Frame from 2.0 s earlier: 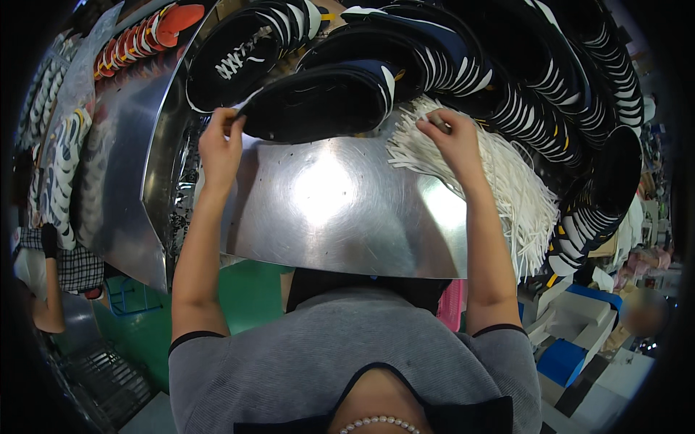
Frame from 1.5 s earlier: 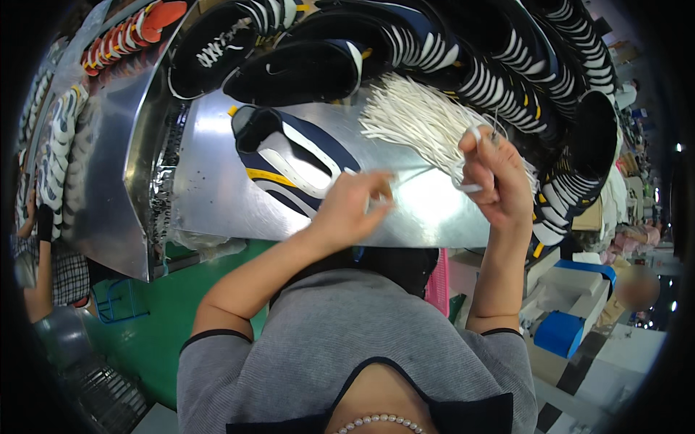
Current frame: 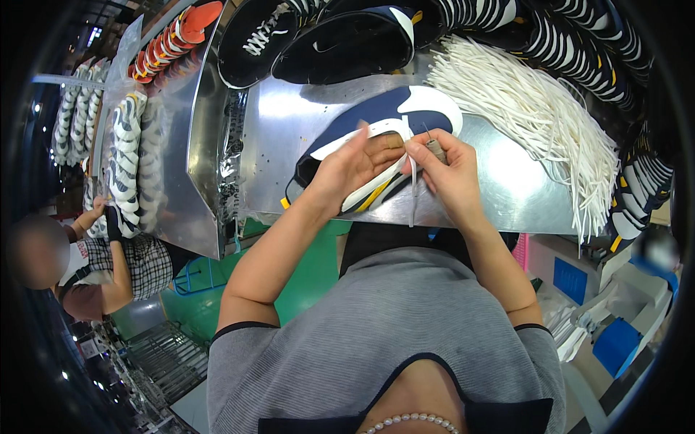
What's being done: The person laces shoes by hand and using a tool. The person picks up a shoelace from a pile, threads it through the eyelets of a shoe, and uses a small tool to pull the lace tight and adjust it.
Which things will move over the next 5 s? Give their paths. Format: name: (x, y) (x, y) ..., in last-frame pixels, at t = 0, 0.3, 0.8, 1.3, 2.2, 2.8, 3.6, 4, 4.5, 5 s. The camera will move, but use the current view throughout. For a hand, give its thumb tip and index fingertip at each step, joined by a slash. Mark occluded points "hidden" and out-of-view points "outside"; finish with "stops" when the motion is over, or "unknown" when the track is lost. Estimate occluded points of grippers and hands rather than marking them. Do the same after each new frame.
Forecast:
navy and white shoe upper, black lining: (375, 141) (364, 143) (364, 150) (358, 154) (364, 156) (339, 143) (369, 134) (367, 141) (374, 136) (375, 137)
white shoelace: (414, 174) (415, 174) (405, 173) (400, 173) (412, 163) (392, 157) (415, 179) (405, 146) (411, 140) (407, 134)
small lacing hook tool: (434, 146) (426, 146) (417, 154) (410, 159) (464, 130) (462, 150) (474, 230) (427, 116) (421, 148) (415, 152)
left hand: (373, 129)/(402, 139) (381, 137)/(401, 145) (385, 144)/(395, 146) (384, 149)/(394, 148) (397, 159)/(399, 146) (364, 179)/(360, 163) (362, 150)/(360, 129) (379, 154)/(373, 130) (399, 136)/(389, 135) (392, 155)/(392, 140)
right hand: (410, 144)/(406, 148) (404, 149)/(403, 157) (410, 160)/(408, 155) (413, 160)/(410, 160) (451, 140)/(452, 117) (426, 147)/(428, 143) (452, 237)/(452, 230) (402, 125)/(402, 114) (423, 150)/(426, 146) (412, 151)/(420, 146)

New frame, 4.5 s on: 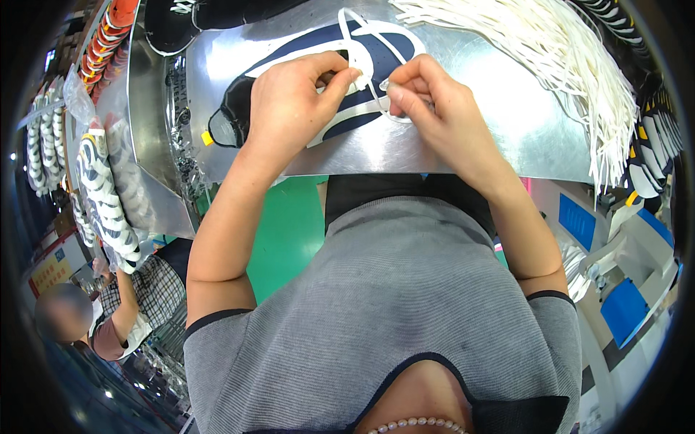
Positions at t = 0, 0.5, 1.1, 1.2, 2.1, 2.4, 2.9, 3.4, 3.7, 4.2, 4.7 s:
navy and white shoe upper, black lining: (320, 82) (323, 82) (296, 91) (299, 83) (303, 114) (342, 114) (319, 112) (318, 100) (329, 96) (332, 101) (329, 105)
white shoelace: (375, 76) (369, 69) (387, 141) (386, 141) (381, 157) (238, 102) (350, 113) (373, 98) (384, 115) (387, 123) (383, 121)
small lacing hook tool: (391, 86) (384, 90) (461, 51) (467, 45) (448, 80) (496, 83) (495, 75) (406, 70) (398, 84) (420, 103) (393, 89)
left hand: (358, 73)/(346, 74) (353, 99)/(351, 79) (337, 119)/(340, 104) (335, 117)/(333, 97) (293, 98)/(288, 92) (122, 166)/(121, 166) (313, 84)/(315, 71) (320, 82)/(319, 92) (362, 80)/(352, 76) (359, 97)/(348, 89) (351, 100)/(351, 99)
right hand: (392, 88)/(397, 81) (380, 90)/(389, 82) (428, 67)/(447, 44) (411, 74)/(438, 45) (410, 86)/(427, 79) (459, 78)/(473, 76) (457, 71)/(455, 59) (371, 78)/(377, 56) (371, 95)/(386, 65) (398, 107)/(408, 96) (386, 99)/(394, 98)

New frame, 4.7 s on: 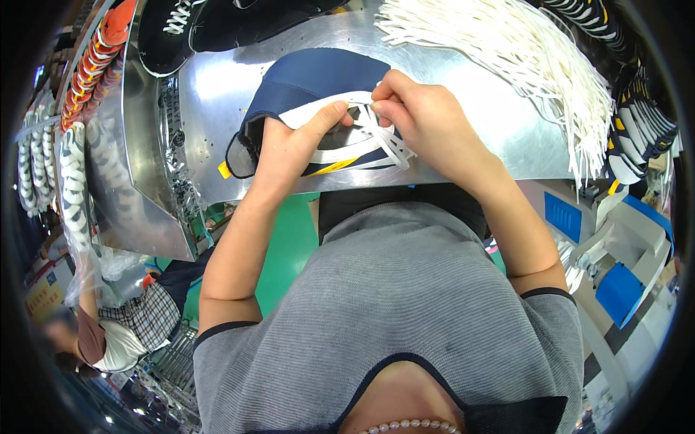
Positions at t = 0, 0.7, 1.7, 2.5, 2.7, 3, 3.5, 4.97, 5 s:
navy and white shoe upper, black lining: (326, 113) (328, 117) (325, 111) (309, 114) (324, 120) (326, 116) (326, 115) (331, 128) (332, 128)
white shoelace: (376, 128) (367, 112) (366, 125) (363, 118) (369, 127) (383, 101) (377, 99) (364, 120) (366, 120)
small lacing hook tool: (384, 98) (405, 117) (359, 96) (357, 92) hidden hidden hidden (477, 125) (459, 150)
left hand: (347, 108)/(346, 108) (350, 109)/(347, 109) (351, 111)/(349, 104) (340, 107)/(348, 114) (353, 113)/(360, 119) (346, 109)/(351, 106) (358, 103)/(355, 89) (349, 151)/(329, 143) (351, 151)/(330, 144)
right hand: (379, 107)/(385, 106) (375, 125)/(382, 126) (370, 104)/(378, 96) (359, 82)/(366, 67) (372, 105)/(377, 83) (395, 72)/(396, 65) (386, 83)/(387, 73) (464, 137)/(475, 105) (451, 150)/(458, 118)

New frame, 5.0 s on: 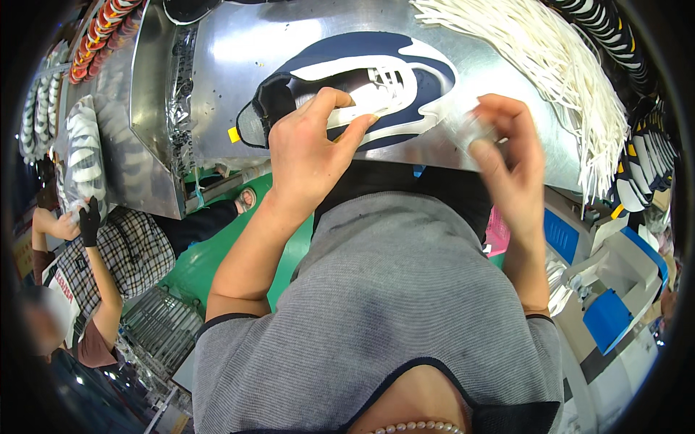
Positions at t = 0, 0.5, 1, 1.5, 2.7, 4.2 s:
navy and white shoe upper, black lining: (350, 92) (348, 90) (356, 98) (357, 101) (365, 107) (367, 72)
white shoelace: (389, 85) (391, 101) (396, 114) (399, 150) (405, 135) (413, 80)
small lacing hook tool: (481, 130) (406, 128) (414, 143) (401, 115) (425, 113) (466, 109)
left hand: (366, 118)/(345, 108) (371, 119)/(350, 111) (369, 141)/(359, 121) (380, 154)/(371, 144) (381, 110)/(366, 83) (383, 106)/(374, 90)
right hand: (474, 129)/(484, 99) (405, 134)/(404, 125) (406, 136)/(415, 125) (391, 117)/(384, 102) (415, 118)/(424, 102) (448, 115)/(452, 101)

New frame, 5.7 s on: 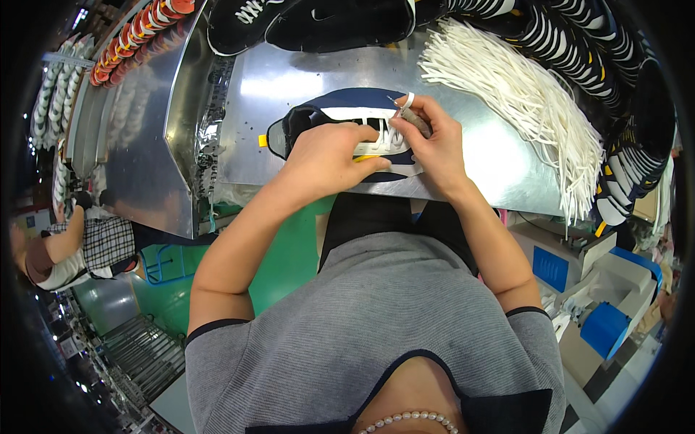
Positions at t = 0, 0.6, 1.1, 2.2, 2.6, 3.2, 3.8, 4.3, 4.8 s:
white shoelace: (391, 132) (391, 128) (396, 130) (376, 165) (418, 142) (388, 148) (389, 149) (375, 151) (399, 134)
small lacing hook tool: (414, 118) (418, 128) (413, 164) (393, 129) (399, 123) (407, 113) (418, 139) (424, 132) (430, 126)
left hand: (379, 162)/(370, 140) (383, 155)/(367, 144) (383, 153)/(367, 143) (368, 163)/(366, 156) (379, 171)/(380, 157) (380, 140)/(364, 114) (374, 141)/(366, 120) (372, 133)/(376, 113) (382, 121)/(364, 88)
right hand: (396, 121)/(401, 103) (401, 133)/(408, 116) (406, 164)/(412, 163) (387, 142)/(386, 129) (602, 31)/(601, 17) (383, 122)/(385, 114) (406, 139)/(411, 135) (384, 131)/(386, 121) (413, 124)/(417, 114)

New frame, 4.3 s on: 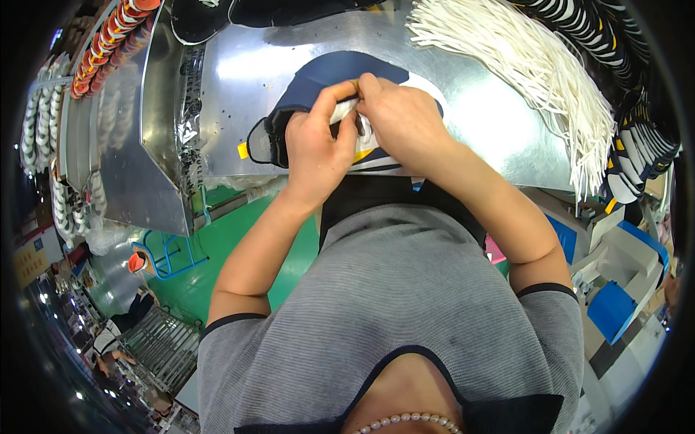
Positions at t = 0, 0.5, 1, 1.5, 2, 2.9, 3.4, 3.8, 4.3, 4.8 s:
navy and white shoe upper, black lining: (345, 112) (351, 111) (355, 115) (367, 97) (365, 104) (366, 101) (359, 98) (368, 112) (368, 144) (368, 149)
white shoelace: (364, 132) (389, 112) (378, 120) (391, 95) (383, 109) (386, 100) (379, 100) (387, 113) (395, 156) (395, 164)
small lacing hook tool: (417, 109) (424, 101) (399, 111) (400, 134) (415, 132) (411, 128) (414, 118) (416, 111) (419, 102) (419, 102)
left hand: (358, 115)/(361, 92) (368, 100)/(344, 65) (369, 108)/(365, 82) (363, 74)/(359, 60) (351, 136)/(348, 115) (373, 126)/(359, 115) (368, 138)/(367, 124) (364, 150)/(366, 133) (359, 176)/(369, 170) (356, 185)/(362, 179)
right hand: (372, 110)/(374, 98) (404, 100)/(408, 88) (385, 110)/(384, 102) (385, 142)/(380, 129) (388, 132)/(386, 132) (395, 133)/(404, 120) (382, 130)/(390, 134) (396, 138)/(401, 141) (404, 102)/(411, 92) (403, 106)/(411, 94)

